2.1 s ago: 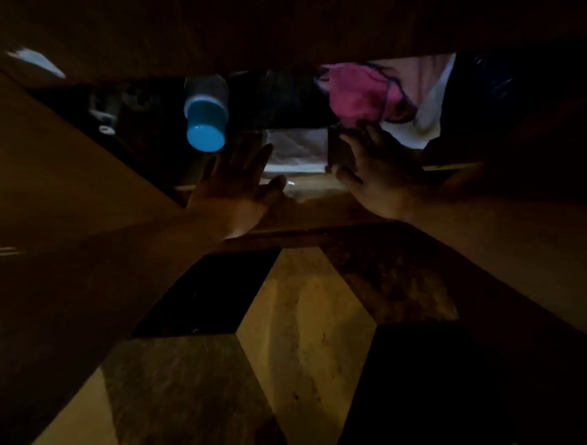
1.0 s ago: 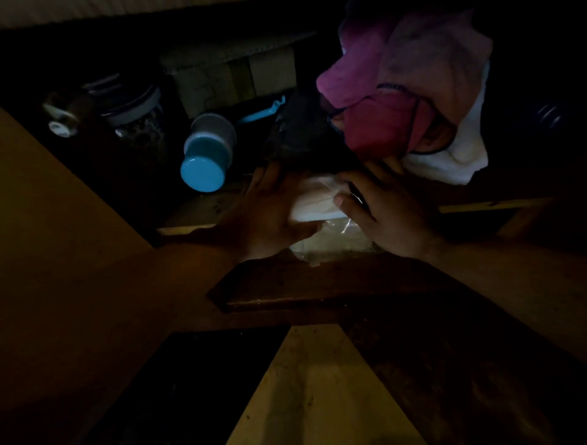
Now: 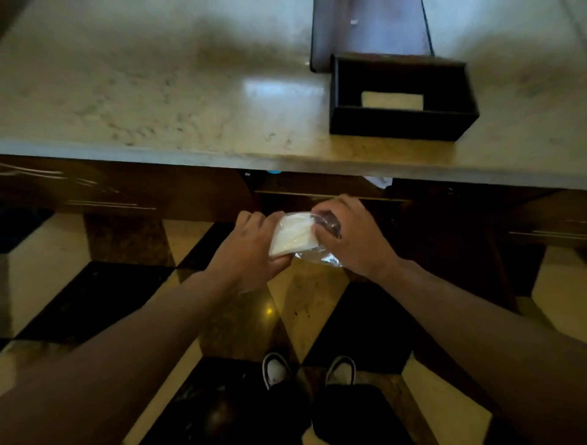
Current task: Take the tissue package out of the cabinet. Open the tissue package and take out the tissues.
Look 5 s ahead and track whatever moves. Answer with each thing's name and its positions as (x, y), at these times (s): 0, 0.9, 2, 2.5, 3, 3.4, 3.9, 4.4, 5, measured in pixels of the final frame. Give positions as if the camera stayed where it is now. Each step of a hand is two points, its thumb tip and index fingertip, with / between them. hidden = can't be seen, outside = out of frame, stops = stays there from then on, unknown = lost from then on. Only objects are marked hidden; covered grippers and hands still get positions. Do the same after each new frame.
clear plastic zip bag: (306, 238) (300, 120) (299, 48) (299, 31) (300, 23) (300, 35) (304, 40) (307, 33) (306, 19)
stack of white tissues: (293, 235) (280, 118) (293, 49) (296, 29) (298, 23) (300, 35) (305, 37) (307, 31) (305, 20)
left hand: (291, 256)/(279, 207) (275, 154)/(249, 103) (282, 67)/(271, 49) outside/(281, 33) (287, 0)/(295, 23) (290, 18)/(293, 31) (291, 13)/(300, 11) outside/(302, 25) outside/(275, 27)
right hand: (313, 223)/(313, 210) (338, 96)/(336, 101) (303, 0)/(296, 16) (292, 2)/(293, 12) (291, 5)/(295, 5) (297, 18)/(300, 29) (303, 17)/(305, 39) (305, 3)/(305, 14) outside/(321, 12)

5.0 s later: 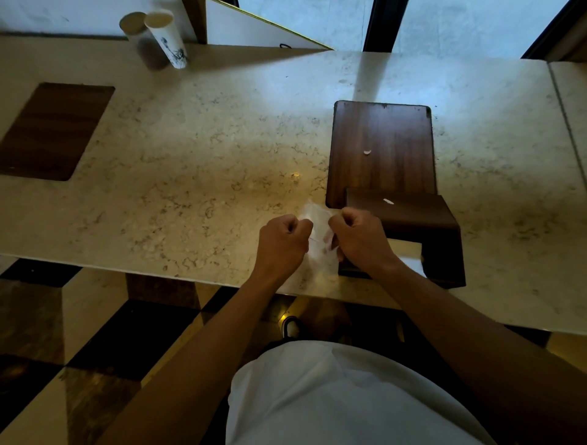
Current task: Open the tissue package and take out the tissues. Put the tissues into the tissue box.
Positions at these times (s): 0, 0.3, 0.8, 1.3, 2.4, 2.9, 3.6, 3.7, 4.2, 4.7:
clear plastic zip bag: (319, 240) (321, 244) (328, 238) (331, 256) (340, 241) (339, 249) (294, 239) (285, 240) (288, 238) (294, 237)
stack of white tissues: (318, 246) (319, 248) (325, 240) hidden (320, 241) (325, 249) (354, 224) (360, 218) (354, 221) (349, 231)
left hand: (302, 224)/(295, 245) (291, 230)/(283, 246) (309, 228)/(311, 244) (335, 227)/(328, 248) (315, 237)/(319, 225) (321, 244)/(322, 232) (273, 242)/(275, 238) (264, 244)/(264, 240) (281, 250)/(290, 252) (302, 274)/(309, 291)
right hand: (332, 218)/(331, 232) (346, 216)/(358, 226) (335, 200)/(333, 206) (332, 235)/(339, 244) (366, 243)/(358, 232) (343, 249)/(343, 237) (372, 221)/(372, 209) (378, 215)/(378, 204) (371, 222)/(373, 213) (366, 229)/(368, 221)

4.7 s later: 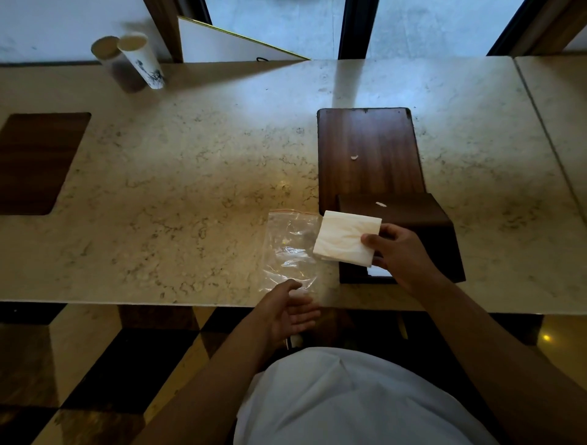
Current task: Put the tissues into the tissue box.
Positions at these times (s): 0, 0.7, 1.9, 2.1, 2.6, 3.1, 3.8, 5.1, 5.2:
stack of white tissues: (348, 239) (378, 260) (450, 231) (448, 229) (447, 227) (441, 232) (454, 224) (471, 228) (471, 228)
left hand: (304, 287)/(313, 302) (339, 239)/(350, 248) (368, 251)/(368, 253) (367, 249)/(366, 252) (372, 249)/(366, 248) (374, 253)/(366, 249) (379, 248)/(369, 240) (352, 211)/(349, 208) (347, 210)/(343, 210)
right hand: (364, 235)/(365, 227) (383, 259)/(382, 249) (415, 251)/(418, 251) (414, 249)/(420, 252) (416, 253)/(430, 257) (409, 257)/(418, 261) (413, 247)/(420, 243) (447, 212)/(444, 211) (447, 212)/(444, 215)

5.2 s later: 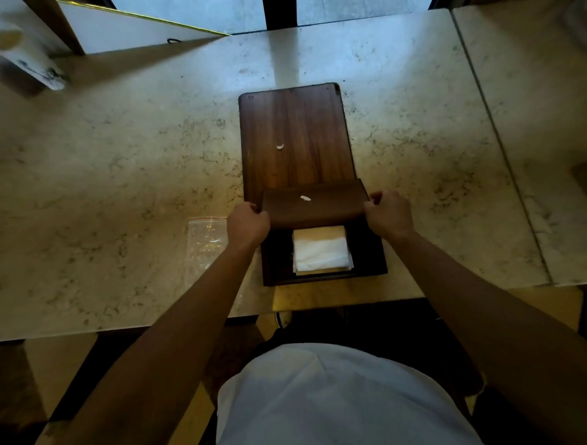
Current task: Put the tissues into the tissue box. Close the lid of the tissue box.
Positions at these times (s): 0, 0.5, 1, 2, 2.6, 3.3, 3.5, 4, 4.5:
stack of white tissues: (321, 250) (321, 250) (321, 250) hidden (321, 235) (319, 246) (319, 247) (319, 248) (311, 250)
dark brown tissue box with flap lid: (322, 237) (321, 237) (323, 251) (322, 249) (318, 240) (316, 247) (316, 248) (316, 249) (312, 255)
left hand: (264, 212)/(262, 212) (249, 195)/(256, 200) (250, 246)/(257, 243) (262, 213)/(271, 239) (263, 245)/(254, 237) (263, 264)/(253, 245) (263, 265)/(249, 241) (261, 264)/(252, 242) (246, 255)/(244, 240)
right hand: (368, 202)/(368, 204) (379, 191)/(376, 189) (387, 227)/(383, 225) (377, 208)/(370, 234) (368, 232)/(379, 215) (366, 239)/(373, 220) (366, 240)/(374, 221) (367, 242)/(375, 223) (360, 229)/(369, 208)

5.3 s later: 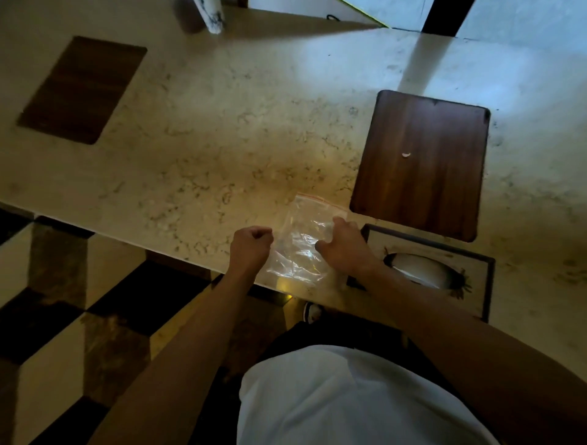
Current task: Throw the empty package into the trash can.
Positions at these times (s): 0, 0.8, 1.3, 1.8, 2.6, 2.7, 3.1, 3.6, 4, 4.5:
clear plastic zip bag: (304, 240) (299, 227) (367, 228) (439, 253) (505, 303) (521, 326) outside outside outside (496, 439)
left hand: (271, 236)/(272, 230) (278, 232)/(277, 233) (321, 222)/(325, 220) (371, 225)/(384, 221) (467, 253)/(469, 246) (485, 276)/(481, 258) (560, 388)/(559, 389) outside outside (477, 415)/(476, 412)
right hand: (317, 241)/(333, 224) (324, 221)/(322, 226) (392, 214)/(389, 213) (451, 237)/(445, 224) (515, 313)/(519, 301) (517, 339)/(536, 322) outside outside outside outside

